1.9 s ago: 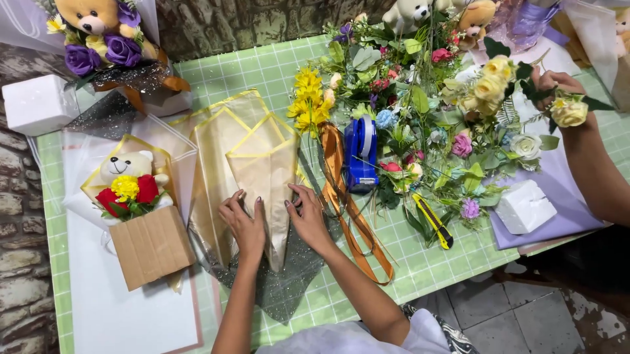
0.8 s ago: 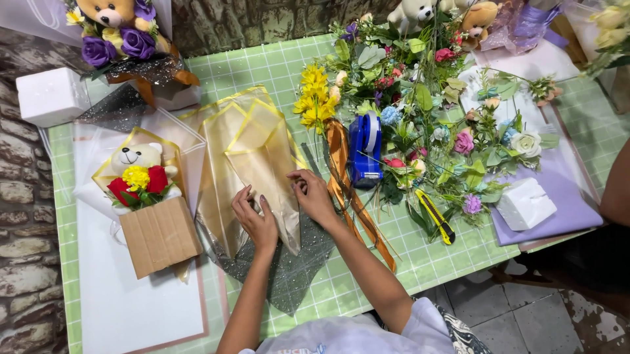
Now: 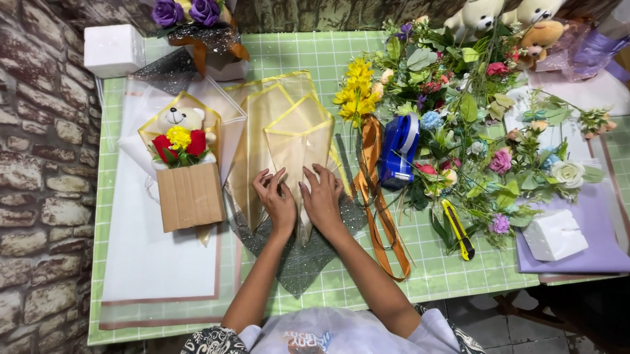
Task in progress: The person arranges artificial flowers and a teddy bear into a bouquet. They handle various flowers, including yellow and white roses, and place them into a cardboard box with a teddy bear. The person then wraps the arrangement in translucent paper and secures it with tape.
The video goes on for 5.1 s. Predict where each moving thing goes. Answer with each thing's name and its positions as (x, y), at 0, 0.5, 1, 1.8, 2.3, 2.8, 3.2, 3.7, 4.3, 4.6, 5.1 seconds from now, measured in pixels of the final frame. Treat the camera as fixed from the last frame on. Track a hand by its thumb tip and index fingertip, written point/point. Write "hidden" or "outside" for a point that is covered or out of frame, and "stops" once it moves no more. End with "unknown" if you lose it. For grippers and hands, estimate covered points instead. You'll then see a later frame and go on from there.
gold paper cone with yellow trim: (300, 153) (309, 154) (305, 153) (296, 174) (307, 184) (307, 184) (313, 180) (315, 185) (325, 180) (326, 169) (305, 226)
cardboard box bouquet with white teddy and wrapping: (185, 162) (185, 162) (185, 162) (185, 162) (187, 163) (191, 161) (201, 155) (241, 155) (266, 137) (268, 136) (303, 141)
left hand: (284, 186)/(284, 169) (291, 182)/(286, 168) (283, 162)/(291, 162) (229, 177)/(224, 166) (178, 196)/(159, 200) (201, 193)/(178, 199) (207, 203)/(161, 185) (265, 207)/(257, 170) (273, 200)/(280, 169) (286, 201)/(287, 168) (274, 174)/(246, 164)
right hand: (301, 185)/(304, 171) (310, 174)/(344, 148) (326, 164)/(324, 170) (303, 173)/(327, 152) (224, 203)/(229, 182) (220, 205)/(227, 180) (276, 196)/(272, 177) (337, 188)/(349, 169) (345, 177)/(357, 159) (345, 173)/(348, 161) (306, 189)/(330, 168)

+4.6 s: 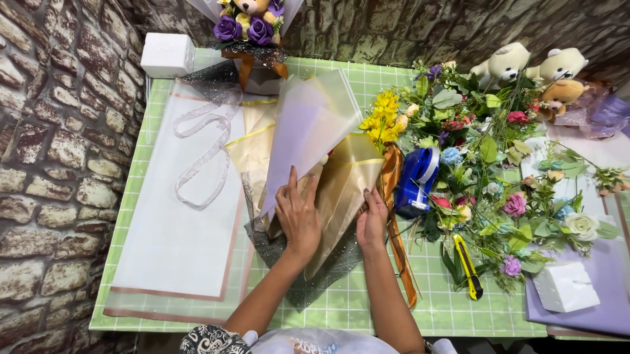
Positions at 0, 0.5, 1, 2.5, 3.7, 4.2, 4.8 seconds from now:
gold paper cone with yellow trim: (345, 187) (319, 239) (363, 193) (354, 184) (351, 177) stops
cardboard box bouquet with white teddy and wrapping: (300, 148) (329, 158) (327, 153) (293, 138) stops
light blue pompom flower stem: (452, 156) (452, 156) (452, 156) (452, 156) (557, 143) (518, 148) (510, 147)
peach rosebud sprig: (465, 212) (465, 212) (465, 212) (465, 212) (465, 212) (465, 212) (495, 191)
left hand: (308, 211)/(315, 179) (300, 184)/(272, 171) (313, 195)/(301, 183) (343, 191)/(344, 175) (423, 180)/(427, 173) (444, 200)/(447, 198) (461, 195)/(466, 194)
right hand: (366, 192)/(369, 182) (328, 202)/(353, 186) (363, 202)/(365, 192) (373, 199)/(374, 185) (519, 172)/(522, 171) (501, 181)/(528, 170) (510, 188)/(518, 180)

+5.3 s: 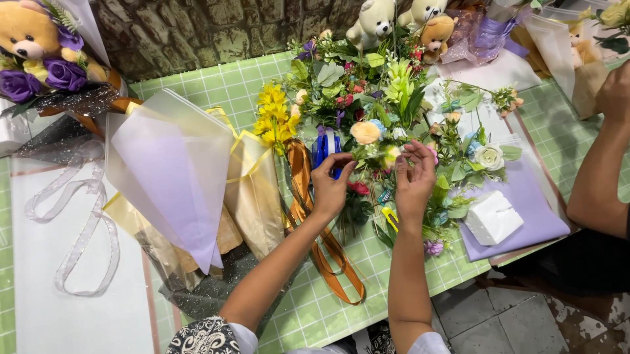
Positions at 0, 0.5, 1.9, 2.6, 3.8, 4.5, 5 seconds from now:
peach rosebud sprig: (368, 135) (338, 122) (337, 127) stops
white rose stem: (489, 157) (489, 157) (489, 157) hidden (473, 137) (448, 136) hidden
pink and peach rose sprig: (428, 154) (428, 154) (428, 154) (464, 157) (459, 139) stops
small purple flower sprig: hidden hidden hidden hidden (340, 102) (287, 101) (252, 60)
small red flower sprig: (345, 99) (345, 99) (345, 99) (345, 99) (345, 99) (351, 83) (463, 57)
mauve and peach flower cluster: hidden hidden hidden (498, 103) (417, 113) stops
left hand: (354, 162)/(355, 157) (351, 157)/(344, 153) (390, 198)/(405, 174) (382, 201)/(400, 179) (298, 101)/(294, 84) (284, 105)/(287, 103) (276, 76)/(273, 78)
right hand: (399, 157)/(411, 141) (359, 178)/(353, 172) (446, 181)/(428, 173) (470, 152)/(486, 136) (456, 139)/(469, 121) (345, 109)/(346, 100) (431, 63)/(433, 62)

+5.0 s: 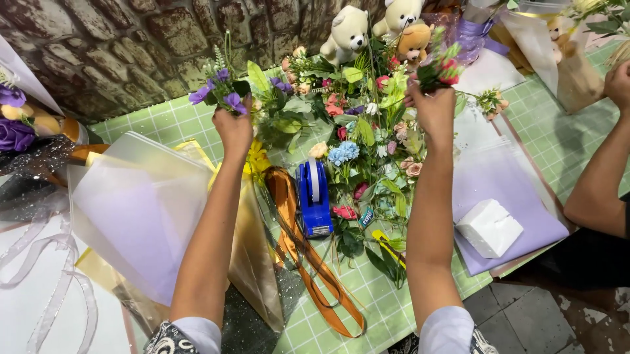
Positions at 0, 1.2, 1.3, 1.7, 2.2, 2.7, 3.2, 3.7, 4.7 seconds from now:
bright yellow flower sprig: (256, 159) (256, 159) (256, 159) (256, 159) (256, 159) (251, 149) (250, 119) (245, 139) (245, 139)
light blue pompom flower stem: (344, 152) (344, 152) (344, 152) (344, 152) (344, 152) (361, 135) (391, 127) (370, 137) (331, 157)
peach rosebud sprig: (319, 149) (319, 149) (319, 149) (319, 149) (319, 149) (349, 123) (366, 106) hidden hidden
small purple flower sprig: (220, 90) (380, 125) (358, 100) (341, 73) (331, 85) stops
mauve and peach flower cluster: (399, 136) (477, 70) (498, 65) (474, 69) hidden hidden hidden hidden hidden
left hand: (250, 103)/(246, 105) (333, 143)/(344, 134) (324, 143)/(340, 123) (324, 124)/(328, 102) (278, 131)/(280, 115) (254, 160)/(245, 138) (259, 127)/(242, 97) (344, 136)/(343, 113) (353, 209)/(363, 227)
right hand: (411, 80)/(412, 78) (472, 87)/(482, 66) (492, 85)/(508, 59) (474, 85)/(495, 57) (355, 135)/(350, 123) (353, 140)/(346, 123) (371, 134)/(374, 90) (338, 186)/(328, 161) (421, 140)/(443, 109)

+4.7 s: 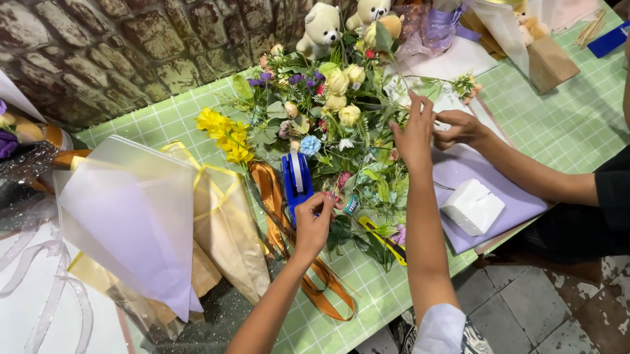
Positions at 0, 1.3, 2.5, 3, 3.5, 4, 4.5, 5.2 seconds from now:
bunch of pale yellow roses: (354, 93) (220, 125) (161, 114) (192, 115) (294, 97) (294, 97) (294, 97) (297, 90)
left hand: (331, 194)/(342, 211) (251, 195)/(255, 184) (212, 172)/(214, 158) (238, 166)/(266, 173) (242, 208)/(246, 191) (133, 292)/(136, 283) (175, 248)/(170, 247) (175, 249)/(169, 252)
right hand: (394, 124)/(411, 93) (265, 178)/(269, 172) (323, 182)/(306, 183) (294, 199)/(288, 186) (356, 165)/(382, 139) (310, 190)/(306, 177) (321, 168)/(320, 158) (329, 129)/(327, 127)

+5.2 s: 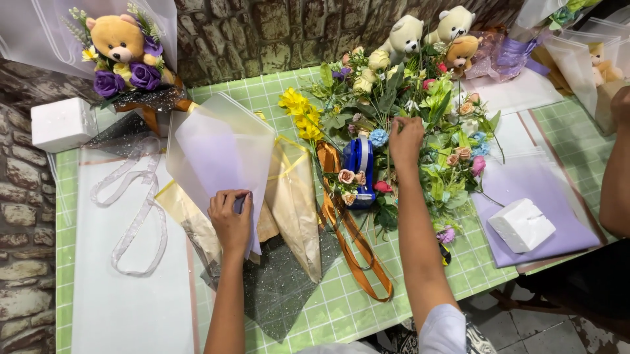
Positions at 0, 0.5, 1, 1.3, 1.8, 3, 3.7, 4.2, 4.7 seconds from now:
bunch of pale yellow roses: (382, 81) (432, 53) (337, 84) (339, 80) (254, 71) (269, 92) (223, 97) (264, 111) (233, 118)
left hand: (250, 196)/(245, 196) (247, 192)/(246, 191) (337, 165)/(346, 164) (309, 160)/(324, 162) (254, 151)/(269, 155) (279, 162)/(290, 161) (258, 166)/(265, 168) (269, 177)/(281, 181) (254, 188)/(267, 193)
right hand: (397, 123)/(396, 121) (425, 104)/(423, 107) (341, 155)/(342, 157) (369, 132)/(375, 127) (284, 197)/(278, 180) (302, 147)/(306, 147) (302, 186)/(305, 180) (335, 179)/(347, 144) (372, 155)/(391, 107)

